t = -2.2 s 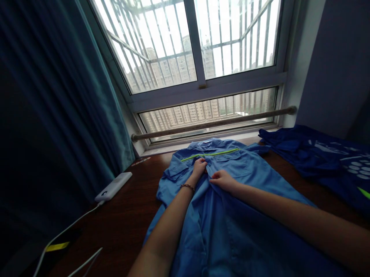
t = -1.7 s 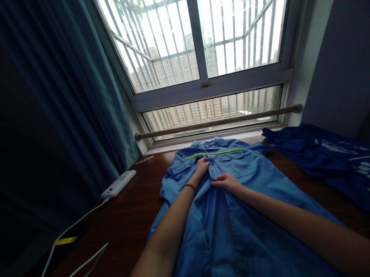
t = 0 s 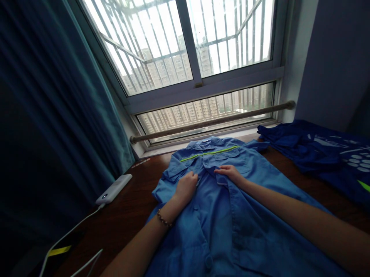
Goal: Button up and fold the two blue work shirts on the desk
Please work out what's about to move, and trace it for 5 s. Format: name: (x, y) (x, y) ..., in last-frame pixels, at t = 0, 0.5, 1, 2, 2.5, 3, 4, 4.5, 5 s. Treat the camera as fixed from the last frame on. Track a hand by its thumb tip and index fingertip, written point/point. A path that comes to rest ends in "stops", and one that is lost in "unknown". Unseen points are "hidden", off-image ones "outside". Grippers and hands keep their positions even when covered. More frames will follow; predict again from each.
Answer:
left hand: (194, 180)/(196, 181) (210, 181)/(207, 184) (212, 189)/(211, 188) (212, 185)/(210, 184) (211, 185)/(209, 184) (211, 181)/(207, 183) unknown
right hand: (215, 172)/(215, 172) (211, 172)/(211, 177) (212, 183)/(213, 186) (210, 181)/(209, 183) (210, 181)/(209, 182) (212, 184)/(212, 185) (208, 181)/(212, 180) stops

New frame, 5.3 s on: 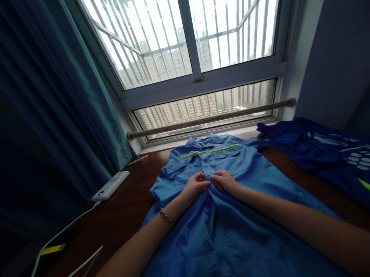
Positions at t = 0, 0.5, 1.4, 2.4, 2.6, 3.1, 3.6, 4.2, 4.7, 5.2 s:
light blue work shirt with neon stripe: (218, 195) (216, 180) (217, 174) stops
left hand: (211, 183)/(206, 178) (210, 170)/(206, 169) (207, 163)/(204, 162) (212, 162)/(208, 162) (211, 162)/(208, 161) (210, 161)/(208, 162) (208, 178)/(208, 178) (212, 188)/(210, 188) (220, 183)/(222, 175) (213, 181)/(208, 179)
right hand: (211, 177)/(214, 183) (210, 165)/(213, 169) (204, 168)/(203, 166) (216, 180)/(216, 179) (216, 183)/(221, 183) (212, 174)/(215, 166) (224, 161)/(228, 158) (224, 161)/(227, 159) (228, 156)/(229, 154) (228, 156)/(229, 154)

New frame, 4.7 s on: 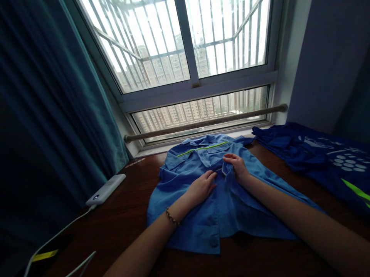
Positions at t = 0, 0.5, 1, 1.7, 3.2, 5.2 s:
left hand: (217, 184)/(218, 177) (210, 183)/(204, 181) (207, 181)/(203, 181) (209, 200)/(211, 197) (209, 182)/(210, 177) (206, 174)/(202, 171)
right hand: (223, 159)/(225, 156) (224, 159)/(225, 156) (223, 158)/(225, 155) (218, 164)/(218, 158) (212, 176)/(208, 171) (209, 171)/(209, 172)

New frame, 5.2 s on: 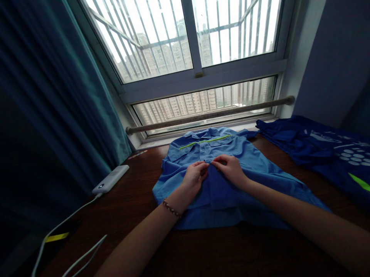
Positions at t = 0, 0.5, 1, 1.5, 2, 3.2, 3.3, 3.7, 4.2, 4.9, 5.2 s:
light blue work shirt with neon stripe: (214, 169) (214, 170) (213, 161) stops
left hand: (209, 165)/(205, 163) (215, 170)/(210, 165) (208, 161)/(206, 159) (204, 160)/(205, 159) (207, 172)/(207, 161) (210, 192)/(208, 188) (210, 190)/(206, 187) (215, 178)/(211, 176) (213, 178)/(211, 175) (214, 176)/(212, 173) (216, 169)/(213, 171)
right hand: (212, 163)/(212, 163) (215, 165)/(216, 168) (212, 156)/(213, 159) (214, 182)/(209, 178) (211, 190)/(214, 181) (211, 180)/(212, 176) (209, 184)/(210, 181) (214, 170)/(215, 171) (214, 173)/(212, 172) (213, 174)/(212, 171) (215, 173)/(216, 168)

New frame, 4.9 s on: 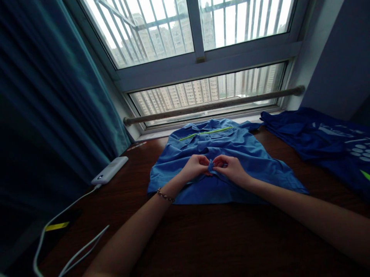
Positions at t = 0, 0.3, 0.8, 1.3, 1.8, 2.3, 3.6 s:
left hand: (215, 170)/(212, 166) (217, 162)/(214, 165) (213, 160)/(210, 162) (211, 159)/(207, 159) (212, 164)/(209, 159) (213, 166)/(210, 161) (217, 164)/(214, 162)
right hand: (214, 168)/(213, 164) (216, 166)/(217, 162) (215, 163)/(217, 159) (214, 163)/(213, 160) (214, 164)/(215, 161) (215, 163)/(214, 163) (216, 158)/(218, 164)

